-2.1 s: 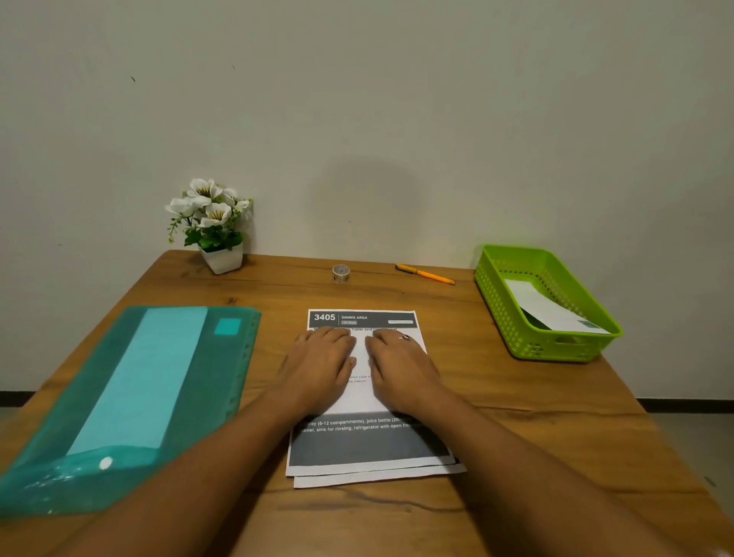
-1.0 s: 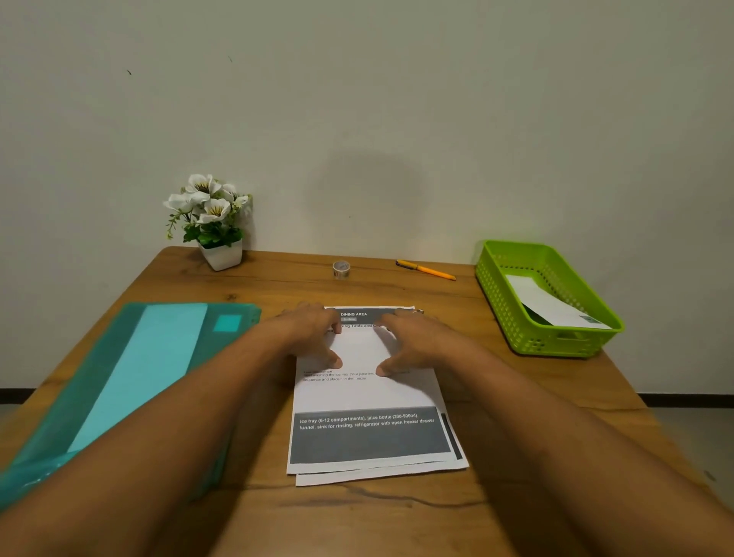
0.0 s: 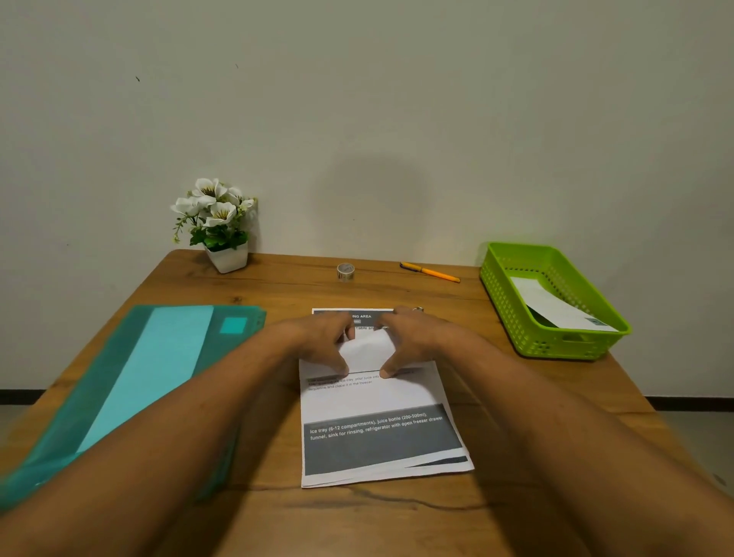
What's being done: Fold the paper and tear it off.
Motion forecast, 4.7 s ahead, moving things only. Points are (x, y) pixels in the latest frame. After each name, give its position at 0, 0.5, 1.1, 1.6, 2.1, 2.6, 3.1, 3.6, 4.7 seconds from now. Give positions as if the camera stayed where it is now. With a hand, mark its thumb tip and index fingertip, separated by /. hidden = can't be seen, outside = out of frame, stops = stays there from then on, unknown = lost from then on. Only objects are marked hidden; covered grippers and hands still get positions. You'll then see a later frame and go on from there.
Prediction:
printed paper sheet with white back: (374, 393) (371, 383) (366, 376) (369, 377) (364, 378) (368, 377) (367, 376) (366, 371) (372, 366)
left hand: (348, 369)/(352, 335) (357, 360)/(358, 315) (330, 333)/(333, 325) (359, 359)/(354, 339) (358, 363)/(347, 329) (343, 368)/(331, 330) (340, 375)/(333, 336) (362, 363)/(352, 318) (346, 378)/(343, 353)
right hand: (382, 375)/(377, 325) (365, 360)/(365, 310) (409, 335)/(413, 335) (374, 365)/(385, 346) (373, 365)/(381, 335) (399, 367)/(414, 338) (394, 373)/(408, 333) (356, 364)/(360, 301) (410, 376)/(411, 361)

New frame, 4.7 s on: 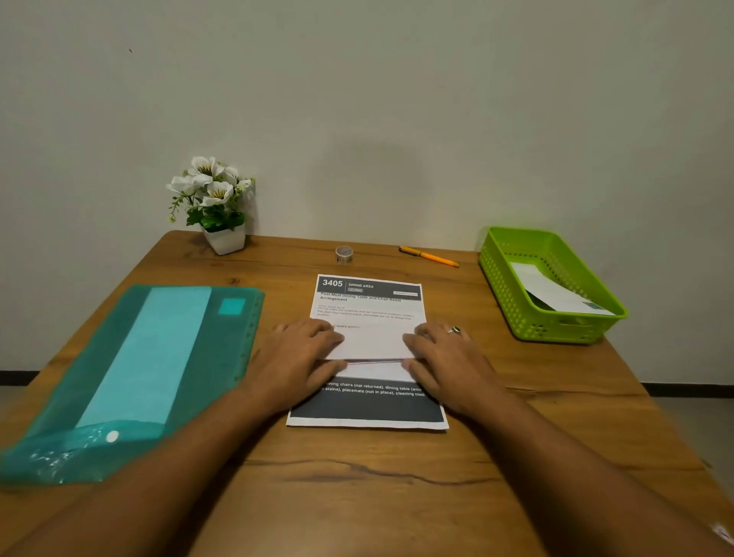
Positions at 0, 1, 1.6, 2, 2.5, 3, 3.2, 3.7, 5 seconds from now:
printed paper sheet with white back: (370, 347) (372, 342) (374, 339) (374, 334) (374, 337) (374, 340) (373, 340) (374, 339) (374, 310)
left hand: (344, 358)/(341, 334) (347, 342)/(331, 310) (340, 339)/(340, 311) (340, 341)/(329, 309) (346, 342)/(328, 315) (346, 347)/(335, 322) (346, 345)/(336, 318) (342, 332)/(339, 320) (343, 263)/(345, 264)
right hand: (408, 357)/(409, 342) (409, 337)/(414, 313) (384, 345)/(383, 317) (354, 348)/(355, 318) (404, 341)/(412, 312) (396, 344)/(411, 313) (396, 344)/(410, 313) (396, 345)/(411, 315) (383, 286)/(381, 293)

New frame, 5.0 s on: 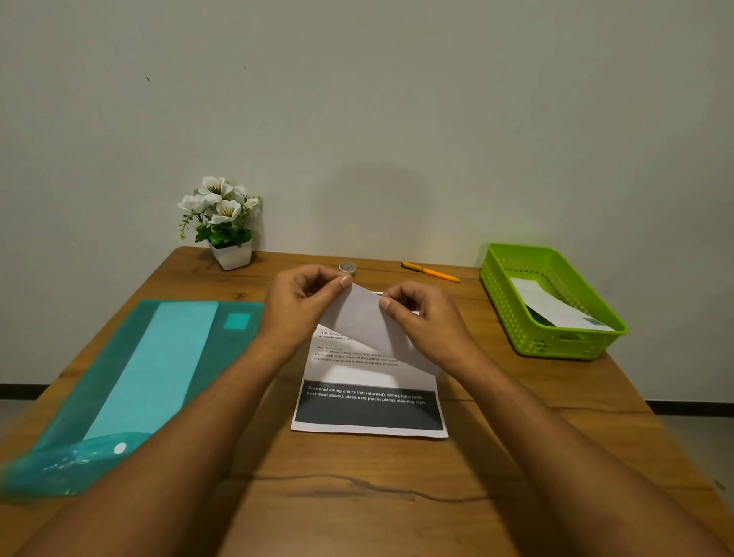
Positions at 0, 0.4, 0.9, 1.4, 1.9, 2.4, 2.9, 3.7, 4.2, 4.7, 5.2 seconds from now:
printed paper sheet with white back: (376, 325) (363, 311) (389, 301) (380, 296) (375, 312) (363, 308) (374, 333) (389, 356) (391, 353) (377, 357) (377, 357)
left hand: (346, 279)/(348, 280) (310, 267)/(311, 269) (337, 288)/(337, 274) (354, 272)/(352, 269) (363, 261)/(368, 263) (330, 254)/(338, 258) (320, 294)/(323, 293) (363, 355)/(360, 328) (359, 355)/(357, 327) (335, 341)/(338, 312) (147, 388)/(155, 386)
right hand: (384, 301)/(383, 308) (417, 305)/(417, 314) (422, 252)/(421, 258) (399, 255)/(396, 251) (372, 272)/(367, 281) (392, 300)/(389, 308) (431, 319)/(429, 327) (376, 355)/(376, 334) (425, 352)/(435, 326) (377, 348)/(385, 317) (183, 400)/(187, 392)

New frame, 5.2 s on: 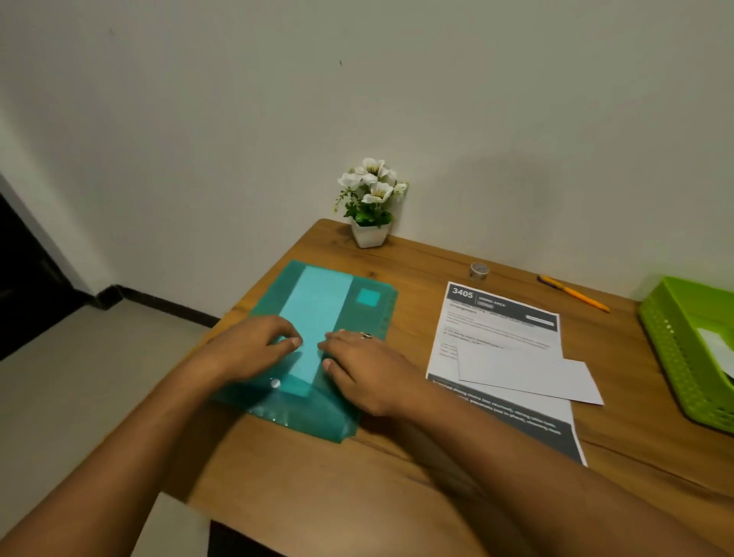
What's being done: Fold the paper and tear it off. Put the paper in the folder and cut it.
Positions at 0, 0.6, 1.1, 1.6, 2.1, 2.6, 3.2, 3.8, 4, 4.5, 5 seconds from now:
long white envelope: (309, 324) (309, 324) (309, 324) (304, 323) (299, 341) (289, 344) (358, 254) (457, 285) (470, 290) (462, 310) (454, 310)
teal plastic snap folder: (307, 345) (295, 353) (293, 357) (299, 356) (298, 355) (299, 354) (300, 345) (298, 337) stops
left hand: (301, 339)/(303, 339) (275, 408)/(293, 372) (273, 367)/(284, 362) (285, 393)/(280, 354) (280, 378)/(279, 353) (286, 385)/(283, 350) (290, 349)/(292, 343) (431, 303)/(453, 284) (456, 311)/(466, 289) (449, 318)/(451, 285) (484, 354)/(477, 356)
right hand: (328, 359)/(327, 351) (300, 382)/(307, 356) (290, 404)/(275, 363) (308, 372)/(307, 367) (295, 369)/(305, 366) (285, 347)/(285, 333) (377, 231)/(373, 208) (509, 311)/(504, 283) (540, 329)/(538, 309) (519, 339)/(523, 328) (520, 349)/(522, 326)

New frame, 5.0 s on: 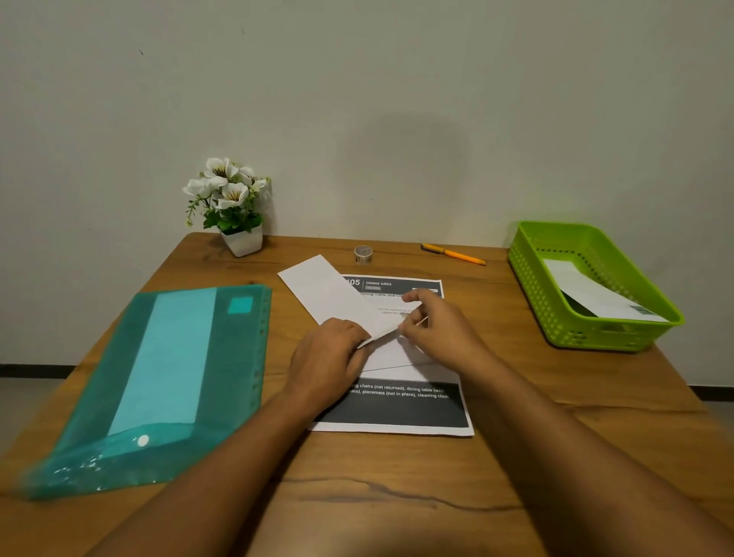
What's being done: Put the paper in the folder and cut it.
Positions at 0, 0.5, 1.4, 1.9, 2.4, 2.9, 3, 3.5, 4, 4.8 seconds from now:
printed paper sheet with white back: (413, 348) (416, 354) (455, 347) (450, 345) (428, 366) (410, 362) (408, 361) (403, 354) (400, 353) (399, 343)
long white envelope: (341, 301) (324, 300) (323, 300) (320, 296) (325, 298) (333, 298) (333, 297) (337, 299) (334, 298) (344, 301)
left hand: (370, 341)/(365, 343) (363, 335)/(361, 341) (356, 349)/(370, 335) (368, 345)/(378, 317) (370, 345)/(378, 322) (373, 351)/(383, 332) (374, 353)/(382, 332) (376, 355)/(385, 337) (377, 354)/(383, 337) (381, 358)/(389, 337)
right hand: (403, 326)/(403, 302) (408, 365)/(407, 315) (452, 324)/(443, 307) (449, 316)/(440, 302) (421, 337)/(415, 325) (399, 335)/(402, 314) (399, 339)/(404, 316) (413, 356)/(413, 322) (419, 363)/(417, 330) (403, 352)/(408, 318)

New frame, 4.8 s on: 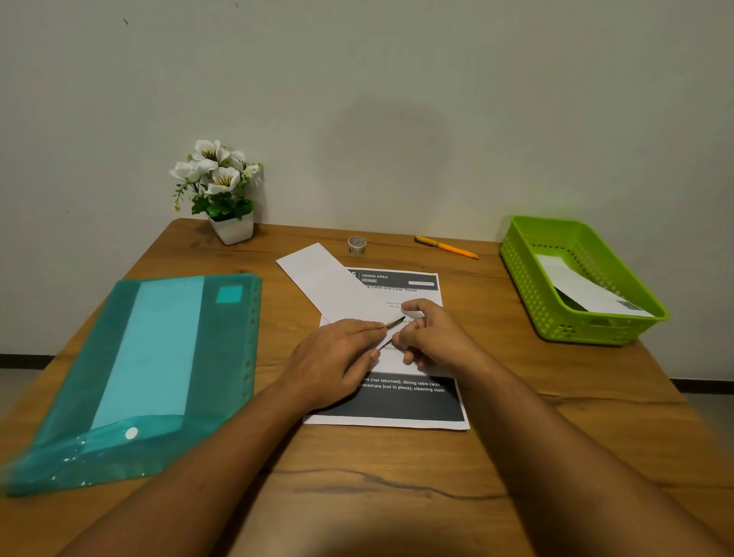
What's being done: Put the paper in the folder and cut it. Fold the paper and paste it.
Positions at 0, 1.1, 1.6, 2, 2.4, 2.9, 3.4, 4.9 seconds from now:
long white envelope: (338, 292) (376, 247) (401, 170) (409, 258) (403, 263) (397, 279) (414, 280) (416, 347)
left hand: (376, 350)/(384, 329) (373, 244)/(367, 196) (371, 118)/(378, 103) (376, 194)/(368, 147) (392, 193)/(400, 180) (393, 183)/(396, 182) (361, 193)/(353, 200) (344, 347)/(345, 335)
right hand: (396, 343)/(401, 310) (409, 220)/(397, 219) (444, 127)/(438, 115) (427, 205)/(439, 172) (422, 196)/(420, 183) (425, 189)/(423, 189) (419, 245)/(423, 238) (372, 336)/(349, 312)

